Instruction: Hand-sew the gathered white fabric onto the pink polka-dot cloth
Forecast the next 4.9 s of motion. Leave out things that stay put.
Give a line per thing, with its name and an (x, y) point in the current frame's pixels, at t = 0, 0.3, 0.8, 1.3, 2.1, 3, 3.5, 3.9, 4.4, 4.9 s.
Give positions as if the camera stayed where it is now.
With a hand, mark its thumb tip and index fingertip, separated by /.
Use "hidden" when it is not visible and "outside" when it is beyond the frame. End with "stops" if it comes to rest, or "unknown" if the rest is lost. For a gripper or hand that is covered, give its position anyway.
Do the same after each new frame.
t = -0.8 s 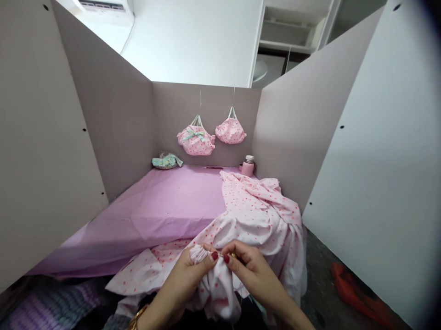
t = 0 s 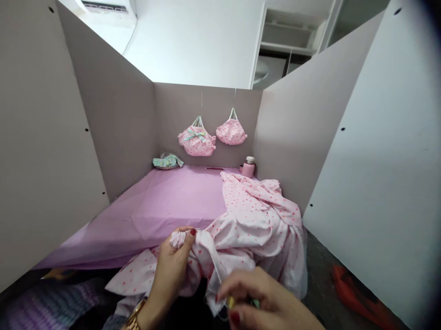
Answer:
pink polka-dot cloth with gathered edge: (211, 255) (213, 271) (214, 265) (211, 267) (212, 262) (212, 263) (212, 263) (218, 271) stops
sewing needle with white thread: (226, 307) (212, 242) (257, 289) (220, 249) (240, 314) (240, 310) (244, 312) (218, 247) stops
left hand: (196, 231)/(196, 233) (209, 245)/(210, 246) (205, 241)/(207, 245) (202, 238)/(204, 240) (202, 239)/(204, 240) (202, 238)/(203, 241) (202, 238)/(203, 240) (213, 247)/(215, 252) stops
right hand: (228, 301)/(216, 293) (217, 252)/(211, 244) (278, 270)/(251, 271) (220, 255)/(220, 253) (260, 329)/(265, 327) outside outside (221, 246)/(222, 257) (228, 248)/(218, 253) (227, 254)/(213, 250)

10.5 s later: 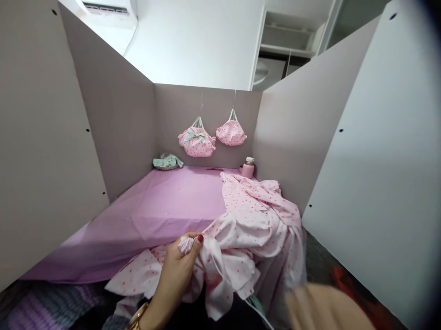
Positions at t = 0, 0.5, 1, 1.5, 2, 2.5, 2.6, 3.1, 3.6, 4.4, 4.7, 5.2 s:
pink polka-dot cloth with gathered edge: (213, 262) (211, 262) (210, 261) (210, 260) (219, 274) (219, 272) (219, 273) (218, 273) (217, 273) stops
sewing needle with white thread: hidden (232, 302) (237, 310) (241, 315) (219, 250) (221, 248) (219, 248) (216, 249) (215, 248) (216, 249) stops
left hand: (203, 237)/(204, 241) (202, 239)/(203, 243) (201, 237)/(200, 238) (201, 237)/(201, 239) (215, 251)/(215, 258) (213, 249)/(213, 255) (212, 249)/(213, 253) (212, 248)/(214, 254) (213, 250)/(215, 254) (213, 251)/(213, 255) (216, 251)/(212, 256) (218, 253)/(213, 259)

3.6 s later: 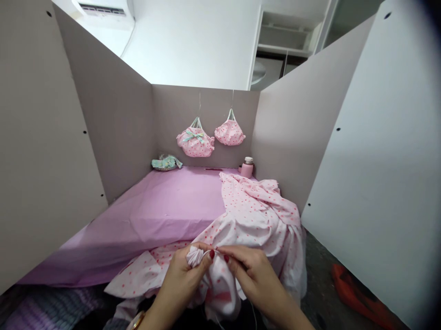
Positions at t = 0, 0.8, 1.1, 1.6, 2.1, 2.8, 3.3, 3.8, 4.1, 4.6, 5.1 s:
pink polka-dot cloth with gathered edge: (219, 276) (220, 278) (220, 278) (220, 279) (219, 281) (215, 268) (217, 271) (213, 262) (215, 269) (214, 264) (216, 277)
sewing needle with white thread: (216, 250) (218, 252) (219, 253) (219, 255) (220, 252) (225, 254) (231, 271) (219, 253) (214, 246) (272, 308) (212, 254)
left hand: (214, 252)/(216, 256) (214, 253)/(214, 257) (217, 254)/(214, 258) (219, 255)/(214, 262) (221, 255)/(216, 260) (205, 241)/(206, 246) (211, 245)/(212, 250) (203, 238)/(203, 239) (205, 243)/(207, 246) (204, 240)/(206, 242) (208, 246)/(211, 245)
right hand: (228, 260)/(213, 248) (229, 258)/(215, 255) (228, 259)/(215, 256) (227, 260)/(217, 260) (224, 256)/(220, 248) (227, 261)/(223, 262) (258, 274)/(245, 278) (254, 272)/(250, 269) (217, 251)/(214, 250) (285, 309)/(270, 313) (211, 259)/(209, 254)

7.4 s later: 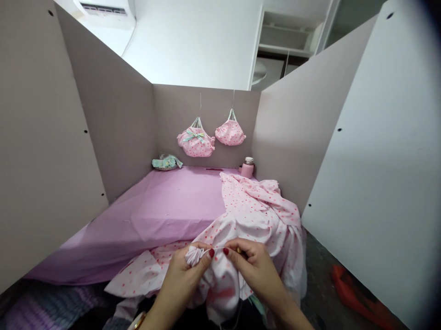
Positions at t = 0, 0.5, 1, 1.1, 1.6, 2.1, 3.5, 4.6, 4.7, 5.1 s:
pink polka-dot cloth with gathered edge: (220, 274) (220, 275) (219, 275) (219, 275) (219, 276) (220, 277) (212, 259) (214, 263) (215, 265) (216, 274)
sewing needle with white thread: (219, 248) (218, 250) (217, 250) (217, 250) (217, 249) (218, 251) (228, 273) (239, 276) (240, 276) (216, 256)
left hand: (213, 250)/(215, 255) (214, 250)/(216, 252) (213, 251)/(217, 251) (214, 251)/(218, 250) (213, 252)/(215, 254) (214, 251)/(214, 256) (198, 235)/(198, 238) (203, 239)/(205, 239) (204, 239)/(205, 240) (208, 245)/(210, 247)
right hand: (226, 249)/(222, 257) (230, 255)/(217, 257) (229, 257)/(215, 254) (229, 256)/(215, 252) (228, 258)/(212, 251) (228, 258)/(214, 254) (236, 282)/(223, 267) unknown

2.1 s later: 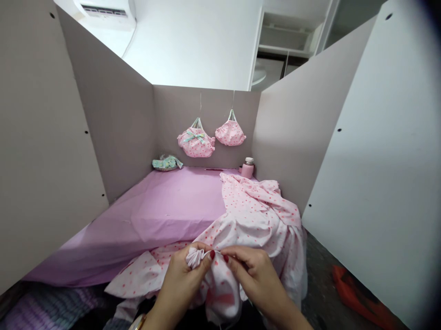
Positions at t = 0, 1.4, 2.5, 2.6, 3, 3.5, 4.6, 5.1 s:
pink polka-dot cloth with gathered edge: (220, 278) (212, 260) (214, 264) (216, 266) (217, 275) (216, 267) (214, 265) (217, 268)
sewing needle with white thread: (218, 252) (229, 273) (239, 277) (240, 277) (217, 257) (248, 315) (245, 313) (236, 256)
left hand: (214, 252)/(214, 257) (199, 236)/(199, 238) (204, 239)/(205, 239) (204, 240)/(206, 241) (209, 246)/(211, 247) (205, 241)/(206, 242) (206, 241)/(205, 241) (209, 243)/(210, 244)
right hand: (229, 259)/(214, 255) (237, 283)/(224, 268) unknown

